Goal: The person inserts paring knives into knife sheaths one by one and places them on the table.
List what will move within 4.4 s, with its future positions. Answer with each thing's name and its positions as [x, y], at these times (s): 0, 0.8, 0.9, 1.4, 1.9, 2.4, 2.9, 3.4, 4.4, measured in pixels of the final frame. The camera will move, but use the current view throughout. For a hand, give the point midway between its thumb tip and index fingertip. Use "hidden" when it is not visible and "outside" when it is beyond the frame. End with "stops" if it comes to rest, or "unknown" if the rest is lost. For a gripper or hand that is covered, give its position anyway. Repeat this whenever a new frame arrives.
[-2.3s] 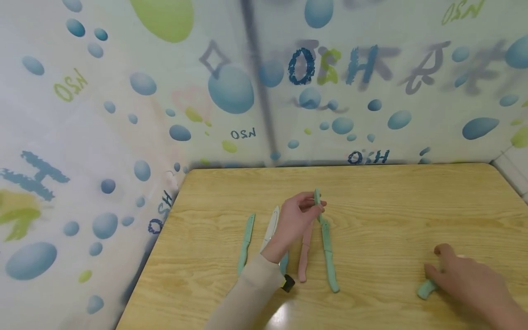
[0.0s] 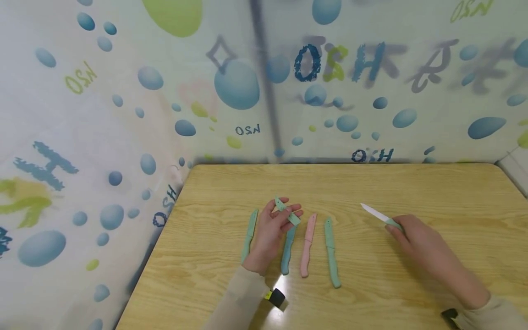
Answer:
mint green knife sheath: [287, 212] [293, 214] [294, 214] [302, 217] [305, 217] [308, 218] [309, 218] [313, 219] [318, 220]
green-handled paring knife with white blade: [390, 223] [366, 234] [363, 235] [356, 238] [351, 240] [349, 239] [348, 238] [346, 236] [344, 235]
left hand: [286, 204] [290, 208] [291, 209] [299, 210] [301, 210] [304, 211] [305, 211] [309, 213] [315, 213]
right hand: [386, 228] [361, 239] [359, 240] [353, 242] [347, 244] [345, 245] [344, 242] stops

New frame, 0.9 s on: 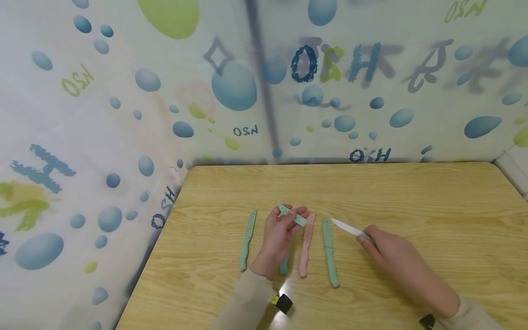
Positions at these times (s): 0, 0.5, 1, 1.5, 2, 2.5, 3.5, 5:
mint green knife sheath: [292, 214] [300, 217] [303, 217] [306, 218] [307, 218] [311, 219] [316, 220] hidden
green-handled paring knife with white blade: [361, 235] [354, 238] [348, 239] [347, 239] [346, 238] [344, 236] [342, 235] hidden
left hand: [290, 209] [297, 211] [299, 211] [302, 211] [303, 212] [307, 213] [313, 213] unknown
right hand: [357, 240] [351, 242] [345, 244] [343, 244] [342, 242] stops

